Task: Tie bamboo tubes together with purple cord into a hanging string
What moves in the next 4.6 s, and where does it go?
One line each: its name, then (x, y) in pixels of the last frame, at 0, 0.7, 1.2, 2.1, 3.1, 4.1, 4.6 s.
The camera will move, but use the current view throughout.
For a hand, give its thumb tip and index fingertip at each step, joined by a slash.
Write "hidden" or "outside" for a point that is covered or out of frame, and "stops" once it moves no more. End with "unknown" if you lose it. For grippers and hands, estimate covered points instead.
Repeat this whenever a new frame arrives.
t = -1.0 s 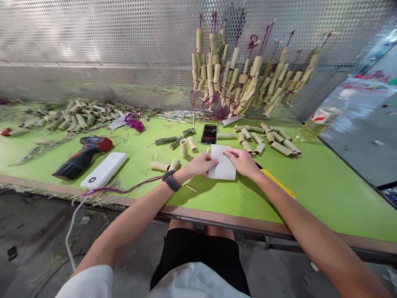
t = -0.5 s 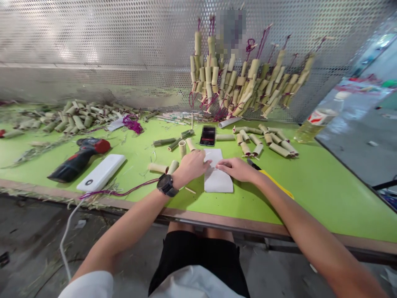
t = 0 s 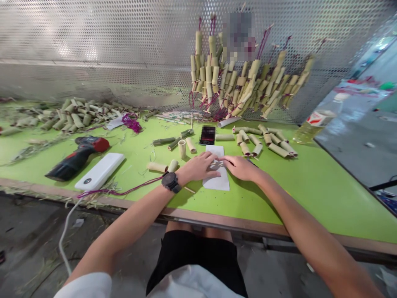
short bamboo tube: (182, 149) (182, 149) (182, 149) (182, 149) (182, 149) (205, 144) (215, 156)
thin bamboo sliver: (218, 161) (216, 161) (213, 163) (219, 167) hidden (227, 154) (220, 154)
left hand: (222, 173)/(217, 163) (221, 176)/(215, 164) (220, 178)/(214, 163) (220, 179)/(215, 163) (221, 160)/(218, 146) (212, 148)/(204, 140) (222, 163)/(215, 150)
right hand: (223, 162)/(216, 162) (214, 163)/(215, 170) (214, 164)/(217, 172) (213, 167)/(218, 175) (223, 150)/(223, 160) (222, 153)/(216, 152) (220, 157)/(216, 154)

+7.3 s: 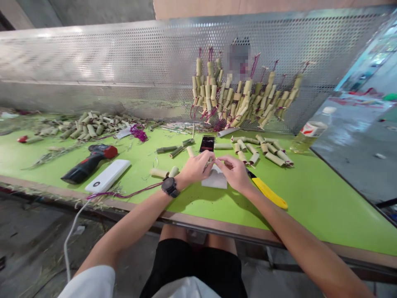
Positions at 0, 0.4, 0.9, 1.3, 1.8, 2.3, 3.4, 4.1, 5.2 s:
white paper sheet: (215, 180) (215, 180) (215, 180) (215, 180) (215, 180) (215, 180) (226, 142) (240, 125) (231, 132)
short bamboo tube: (208, 164) (213, 164) (211, 163) (211, 160) (211, 164) hidden (165, 141) (217, 164) hidden
thin bamboo sliver: (218, 161) (218, 161) (217, 161) (216, 161) (220, 165) (223, 168) (223, 169) (223, 169) (195, 178)
left hand: (213, 163)/(213, 159) (217, 166)/(216, 159) (217, 165)/(213, 158) (219, 163)/(211, 154) (219, 165)/(212, 157) (217, 166)/(214, 158) (168, 144)/(163, 137) (221, 167)/(219, 162) unknown
right hand: (215, 161)/(213, 163) (212, 161)/(215, 165) (214, 161)/(215, 167) (215, 157)/(214, 162) (210, 163)/(214, 168) (224, 168)/(224, 171) (232, 147)/(232, 151) (241, 140)/(245, 131) (200, 183)/(200, 183)

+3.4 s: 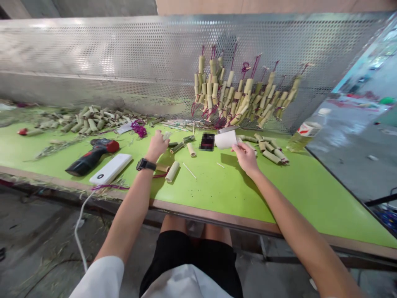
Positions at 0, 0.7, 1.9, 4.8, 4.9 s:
white paper sheet: (225, 139) (239, 123) (231, 129) stops
short bamboo tube: (166, 137) (217, 159) hidden (215, 156) (216, 156)
thin bamboo sliver: (221, 165) (221, 165) (195, 173) (218, 152) (219, 152)
left hand: (169, 140)/(164, 132) (220, 163)/(218, 157) unknown
right hand: (231, 144)/(231, 147) (240, 137)/(244, 129) (200, 177)/(199, 178) (221, 155)/(217, 155) (224, 154)/(219, 155)

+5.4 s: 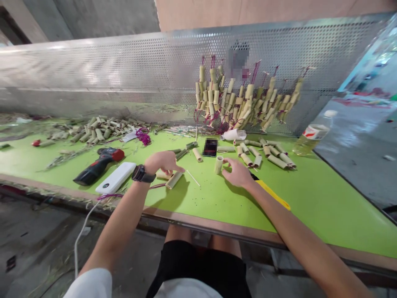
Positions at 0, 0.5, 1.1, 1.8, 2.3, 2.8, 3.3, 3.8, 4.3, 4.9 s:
short bamboo tube: (218, 165) (220, 163) (228, 164) stops
short bamboo tube: (174, 179) (178, 181) (219, 168) stops
bamboo tube threaded on cord: (163, 175) (163, 175) (163, 175) (163, 175) (175, 172) (190, 168) (208, 161) (209, 160) (207, 169) (211, 167)
purple cord: (155, 186) (155, 186) (155, 186) (155, 186) (161, 188) (170, 191) (198, 194) (194, 188) (199, 193) (199, 194)
left hand: (183, 172)/(171, 173) (184, 174)/(172, 177) (219, 165)/(217, 162) (221, 171)/(220, 164) unknown
right hand: (221, 169)/(220, 160) (216, 171)/(218, 171) (222, 163)/(224, 166) (227, 165)/(228, 154) (231, 161)/(235, 150) (211, 173)/(208, 167) (211, 169)/(212, 176) (209, 172)/(209, 169) (214, 166)/(214, 170) (217, 162)/(218, 167)

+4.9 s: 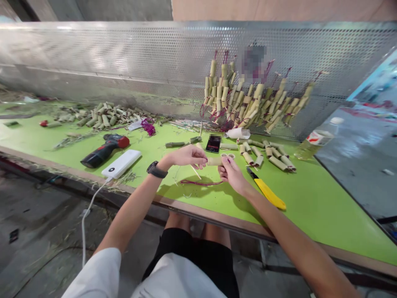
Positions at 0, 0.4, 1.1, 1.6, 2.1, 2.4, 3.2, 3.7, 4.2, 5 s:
bamboo tube threaded on cord: (214, 161) (215, 165) (225, 169) (226, 169) (231, 162) (229, 162) (225, 168) (224, 171) hidden hidden
purple cord: (202, 184) (201, 183) (209, 186) (210, 184) (209, 178) (207, 176) (205, 179) (206, 182) (210, 184) (212, 184)
long thin bamboo stick: (196, 171) (196, 171) (197, 173) (203, 164) (209, 154) (212, 157) (214, 158) (214, 158) (217, 162) (216, 159)
left hand: (209, 164)/(205, 166) (204, 159)/(203, 161) (198, 172)/(200, 171) (205, 158)/(204, 159) (210, 154)/(206, 156) (216, 160)/(216, 156) (221, 161)/(218, 160) (219, 160)/(216, 161) (221, 164)/(213, 170) (219, 159)/(216, 162)
right hand: (221, 157)/(220, 162) (217, 164)/(222, 165) (213, 167)/(213, 174) (215, 166)/(221, 171) (230, 154)/(227, 157) (230, 154)/(223, 157) (221, 160)/(218, 163) (219, 161)/(214, 163) (222, 158)/(220, 160) (222, 161)/(217, 156)

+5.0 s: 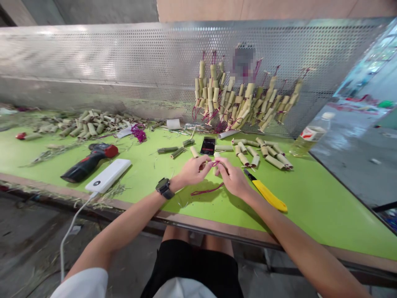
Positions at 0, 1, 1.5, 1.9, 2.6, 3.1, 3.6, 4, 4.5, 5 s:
bamboo tube threaded on cord: hidden hidden hidden hidden (218, 173) (218, 170) (211, 160) (211, 159) (212, 166) (217, 168)
purple cord: (207, 191) (208, 190) (209, 190) (209, 190) (208, 191) (209, 190) (214, 188) (216, 188) (216, 188) (222, 190)
long thin bamboo stick: (211, 163) (210, 161) (211, 159) (212, 157) (209, 156) (212, 167) (198, 154) (197, 154) (200, 162) (206, 170)
left hand: (214, 163)/(212, 166) (213, 164)/(214, 162) (211, 162)/(216, 156) (211, 161)/(213, 157) (213, 158)/(212, 158) (224, 178)/(220, 166) (214, 159)/(208, 157) (211, 155)/(202, 157) (214, 160)/(207, 163) (207, 151)/(216, 164)
right hand: (217, 165)/(212, 160) (215, 165)/(210, 160) (215, 166)/(213, 157) (217, 167)/(212, 162) (210, 174)/(214, 164) (222, 163)/(215, 168) (222, 164)/(230, 180) (224, 160)/(238, 177) (226, 160)/(232, 170) (230, 157)/(237, 165)

